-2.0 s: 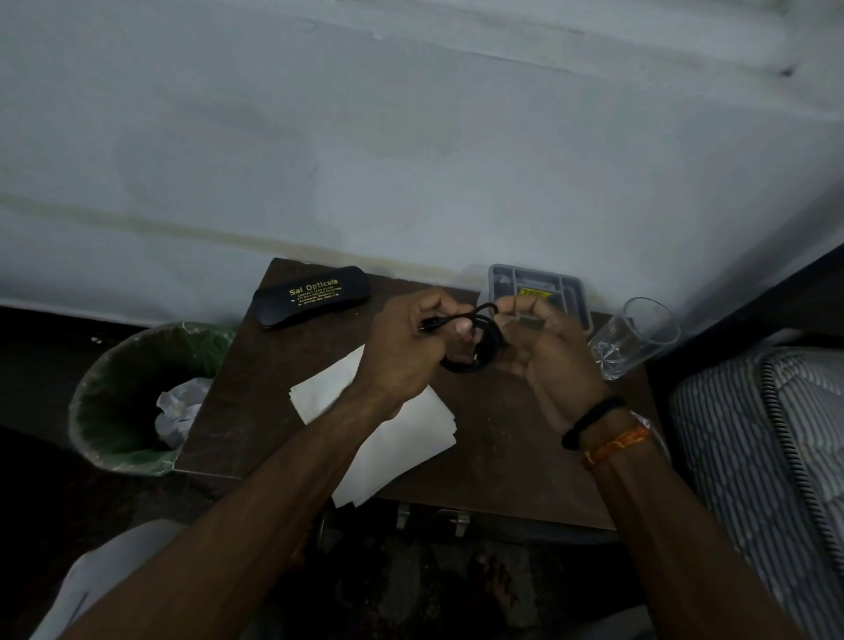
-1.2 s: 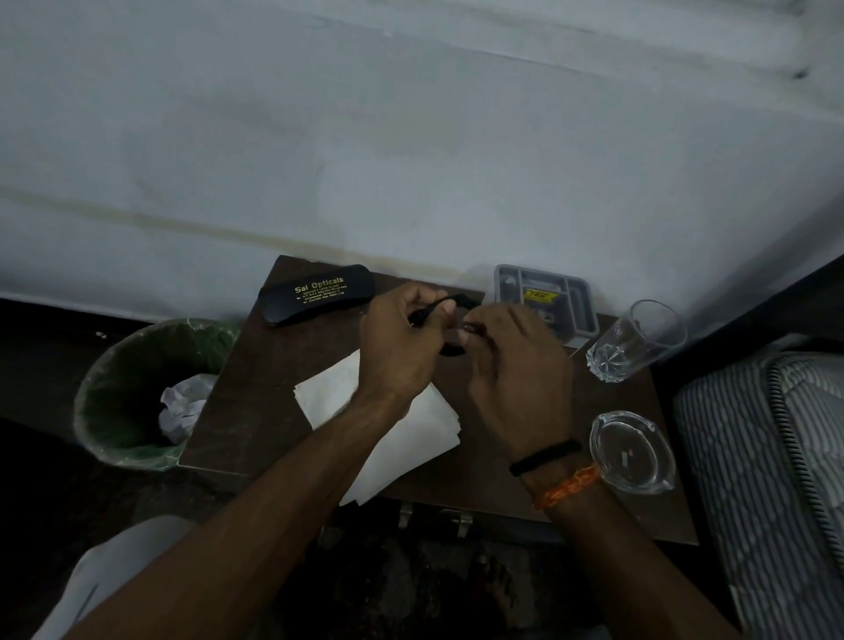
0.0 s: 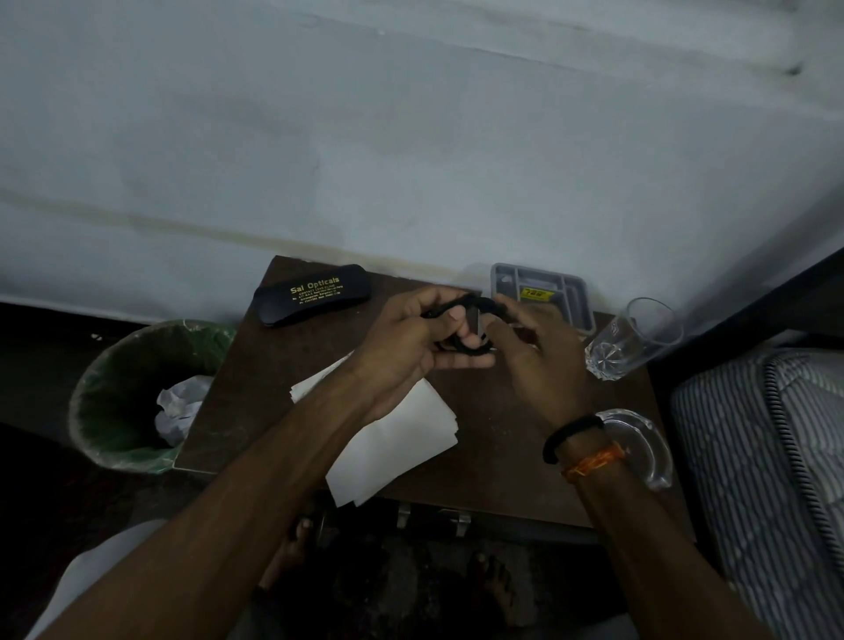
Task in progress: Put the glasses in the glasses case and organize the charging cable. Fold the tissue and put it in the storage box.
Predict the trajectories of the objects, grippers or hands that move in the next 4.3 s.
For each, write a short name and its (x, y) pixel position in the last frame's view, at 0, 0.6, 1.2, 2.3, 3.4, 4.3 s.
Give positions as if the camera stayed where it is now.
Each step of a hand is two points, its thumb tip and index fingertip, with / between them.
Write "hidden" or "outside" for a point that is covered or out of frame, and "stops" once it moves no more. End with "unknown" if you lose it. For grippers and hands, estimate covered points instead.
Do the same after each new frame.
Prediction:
black charging cable: (472, 323) (478, 329) (464, 340) (426, 315) (407, 297) (407, 297)
stack of white tissues: (386, 429) (386, 429) (386, 429) (376, 414) stops
left hand: (462, 316)/(479, 314) (470, 333)/(480, 296) (448, 341)/(452, 320) (370, 346)/(355, 341) (358, 394)/(356, 354) (361, 386)/(367, 368)
right hand: (487, 316)/(492, 296) (504, 312)/(489, 301) (469, 348)/(462, 330) (437, 313)/(444, 321) (387, 388)/(400, 360) (400, 387)/(386, 333)

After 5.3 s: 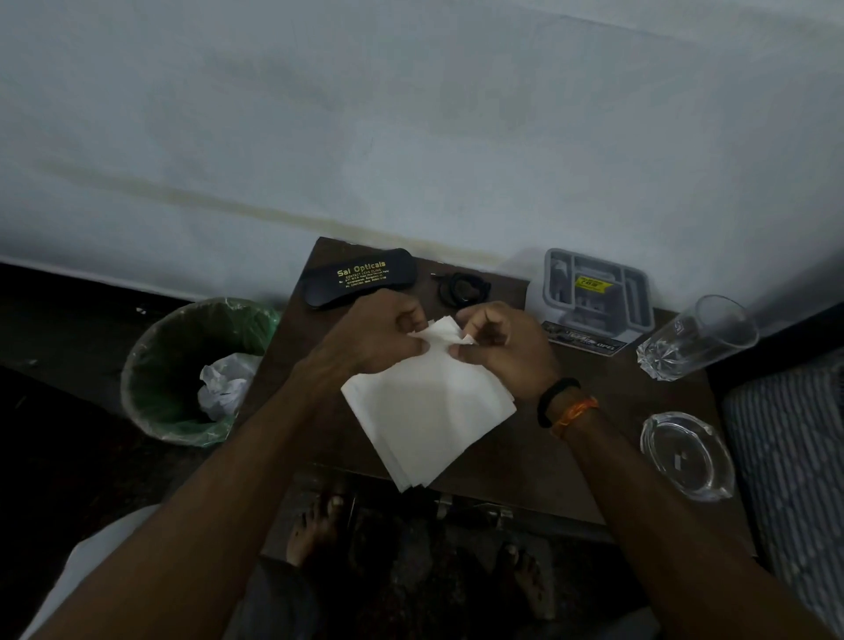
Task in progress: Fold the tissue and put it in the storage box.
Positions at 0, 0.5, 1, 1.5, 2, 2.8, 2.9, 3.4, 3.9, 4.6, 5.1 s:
stack of white tissues: (430, 400) (457, 364) (495, 334) (540, 368) (523, 332) (516, 346) (525, 339) (525, 352) (531, 342) (535, 364) (543, 364)
left hand: (427, 345)/(423, 336) (444, 293)/(430, 294) (452, 291)/(465, 293) (506, 338)/(515, 311) (494, 334)/(497, 298) (500, 340)/(496, 304) (500, 332)/(503, 310) (512, 357)/(512, 322) (502, 351)/(516, 321) (498, 354)/(522, 326) (472, 341)/(495, 348)
right hand: (454, 352)/(467, 342) (470, 334)/(470, 321) (522, 326)/(521, 300) (558, 378)/(565, 339) (530, 352)/(548, 316) (531, 359)/(544, 327) (541, 355)/(554, 319) (530, 366)/(526, 321) (539, 360)/(523, 324) (546, 361)/(531, 341) (578, 354)/(597, 363)

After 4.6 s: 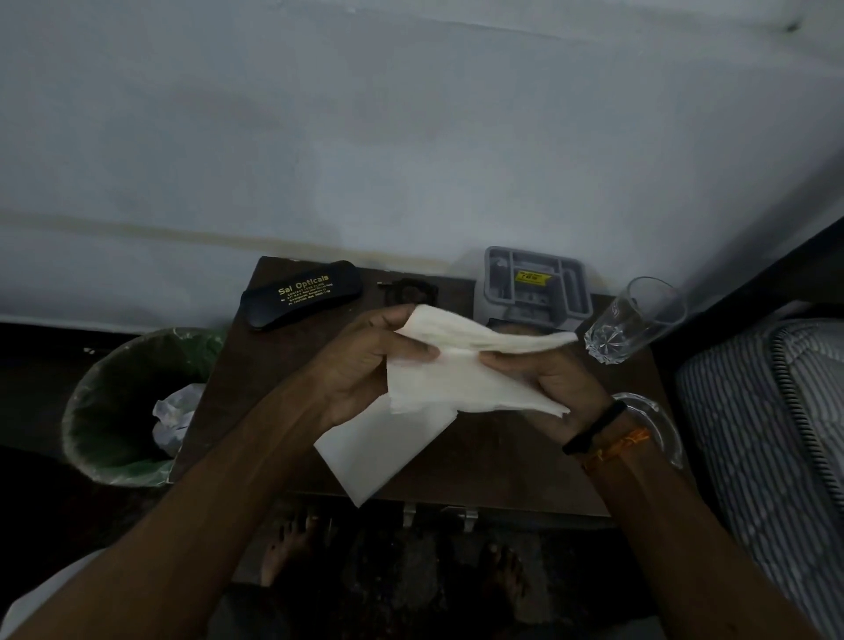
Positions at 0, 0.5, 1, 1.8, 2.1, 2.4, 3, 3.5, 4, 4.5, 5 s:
stack of white tissues: (472, 362) (478, 362) (467, 323) (493, 339) (499, 322) (512, 322) (496, 326) (457, 355) (462, 373) (480, 348) (569, 288)
left hand: (435, 356)/(455, 326) (407, 346)/(429, 350) (453, 355)/(446, 342) (469, 391)/(477, 363) (477, 350)/(470, 323) (484, 332)/(475, 318) (477, 351)/(478, 320) (464, 315)/(458, 300) (447, 300)/(448, 296) (468, 337)/(446, 301) (490, 341)/(457, 274)
right hand: (483, 358)/(466, 340) (513, 347)/(529, 355) (565, 290)/(493, 309) (523, 312)/(528, 296) (489, 346)/(500, 314) (498, 343)/(515, 305) (493, 365)/(494, 333) (474, 387)/(458, 372) (467, 364)/(464, 357) (485, 349)/(483, 321) (588, 305)/(577, 285)

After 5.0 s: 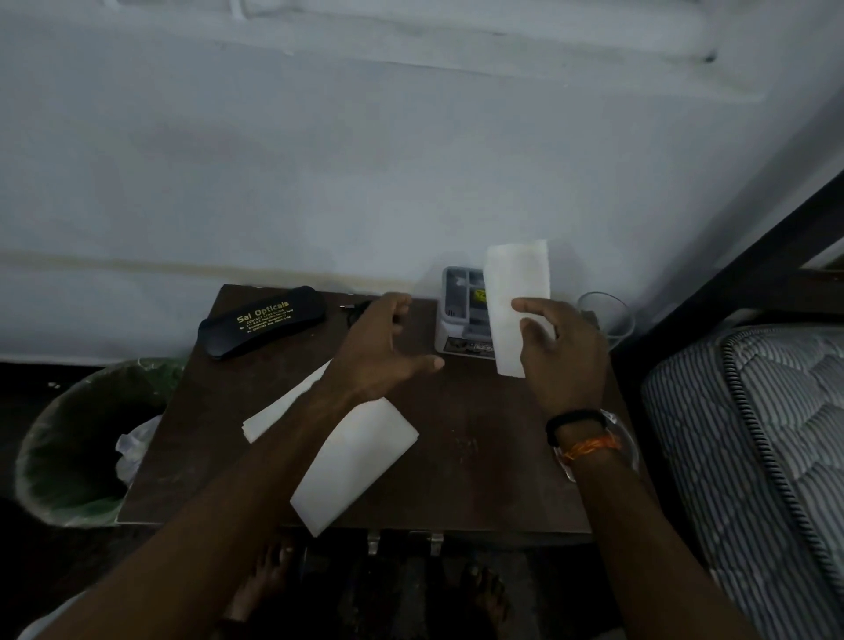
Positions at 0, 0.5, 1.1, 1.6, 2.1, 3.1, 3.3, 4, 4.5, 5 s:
stack of white tissues: (517, 306) (522, 295) (505, 272) (494, 258) (490, 253) (490, 256) (492, 259) (488, 260) (482, 269) (484, 276)
gray plastic storage box: (475, 311) (483, 312) (466, 347) stops
left hand: (444, 361)/(412, 296) (475, 338)/(461, 255) (447, 373)/(436, 279) (467, 285)/(463, 272) (465, 289)/(459, 258) (468, 304)/(457, 277) (469, 306)/(454, 276) (467, 313)/(454, 276) (458, 306)/(452, 286) (455, 312)/(449, 282)
right hand: (535, 322)/(524, 303) (535, 311)/(525, 288) (516, 294)/(508, 284) (487, 279)/(519, 245) (488, 300)/(507, 310) (486, 306)/(498, 312) (480, 305)/(494, 310) (487, 290)/(505, 306) (486, 310)/(494, 313) (485, 285)/(493, 282)

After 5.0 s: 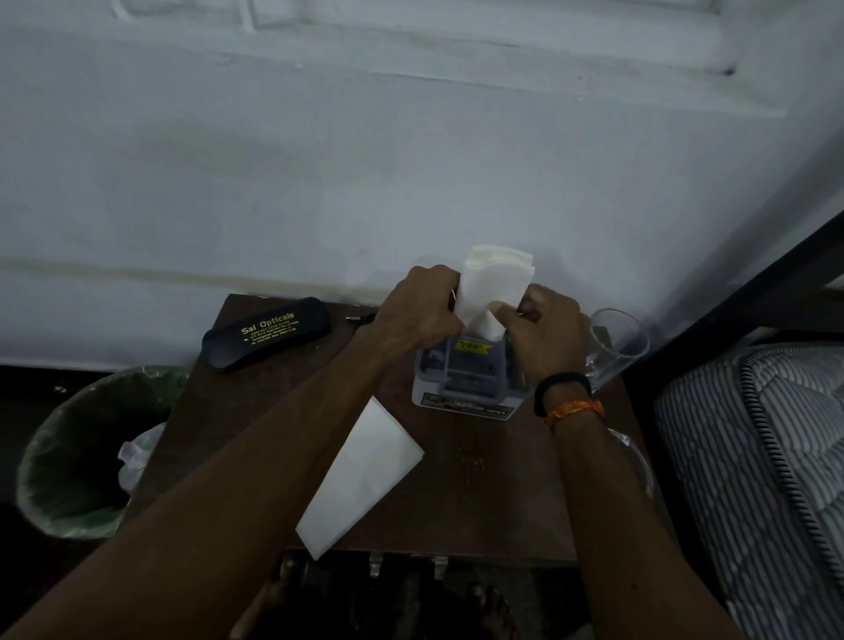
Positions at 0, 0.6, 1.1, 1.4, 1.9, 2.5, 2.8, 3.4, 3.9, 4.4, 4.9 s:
stack of white tissues: (493, 292) (491, 294) (489, 291) (489, 294) (488, 302) (490, 307) stops
stack of white tissues: (357, 470) (357, 470) (357, 470) (357, 470) (357, 470) (357, 470) (357, 470) (357, 470) (313, 470) (285, 467) (306, 399)
left hand: (463, 327)/(457, 296) (470, 316)/(460, 291) (471, 311)/(461, 289) (469, 317)/(458, 295) (474, 329)/(464, 299) (465, 325)/(459, 308) (468, 325)/(455, 306) (353, 451)/(345, 413) (335, 461)/(337, 413) (341, 411)/(326, 358) (342, 349)/(346, 337)
right hand: (494, 301)/(502, 298) (499, 328)/(503, 319) (490, 324)/(502, 303) (506, 328)/(509, 327) (497, 311)/(510, 317) (498, 312)/(509, 313) (509, 324)/(523, 279) (381, 425)/(380, 410) (360, 442)/(392, 406) (354, 431)/(369, 418) (389, 373)/(387, 350)

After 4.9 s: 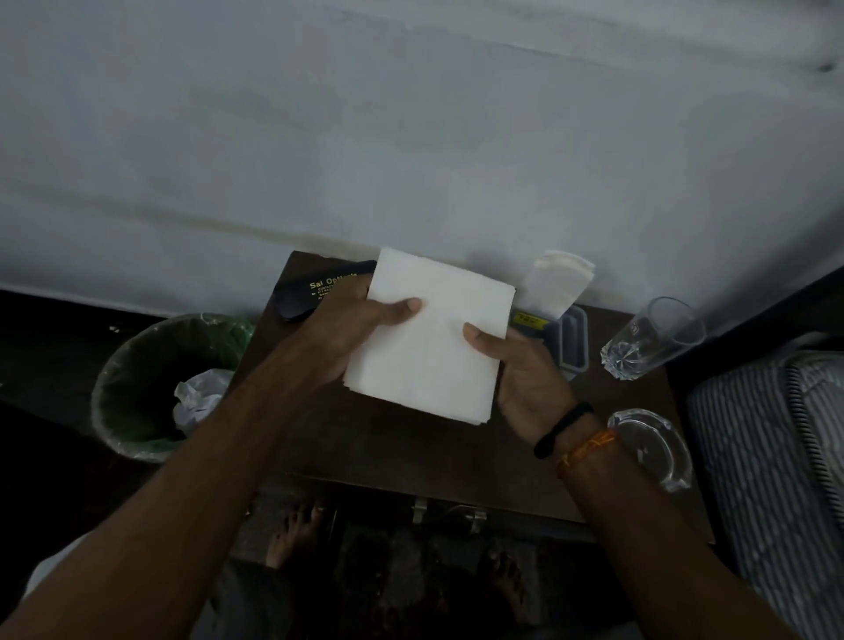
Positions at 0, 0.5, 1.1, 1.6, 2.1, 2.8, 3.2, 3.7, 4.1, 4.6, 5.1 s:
stack of white tissues: (430, 335) (444, 343) (460, 352) (464, 357) (455, 336) (456, 328) (448, 361) (444, 373) (440, 337) (443, 338) (457, 347)
left hand: (421, 307)/(421, 298) (437, 315)/(437, 302) (442, 344)/(445, 323) (425, 338)/(433, 332) (429, 330)/(442, 319) (440, 334)/(442, 289) (432, 371)/(431, 334) (442, 387)/(432, 334) (422, 345)/(424, 315) (430, 350)/(428, 329) (422, 349)/(435, 328)
right hand: (464, 333)/(457, 313) (451, 350)/(453, 317) (470, 344)/(461, 326) (503, 314)/(479, 303) (481, 331)/(474, 309) (461, 344)/(476, 298) (452, 369)/(468, 335) (449, 392)/(462, 345) (473, 352)/(470, 328) (454, 358)/(470, 326) (470, 359)/(470, 322)

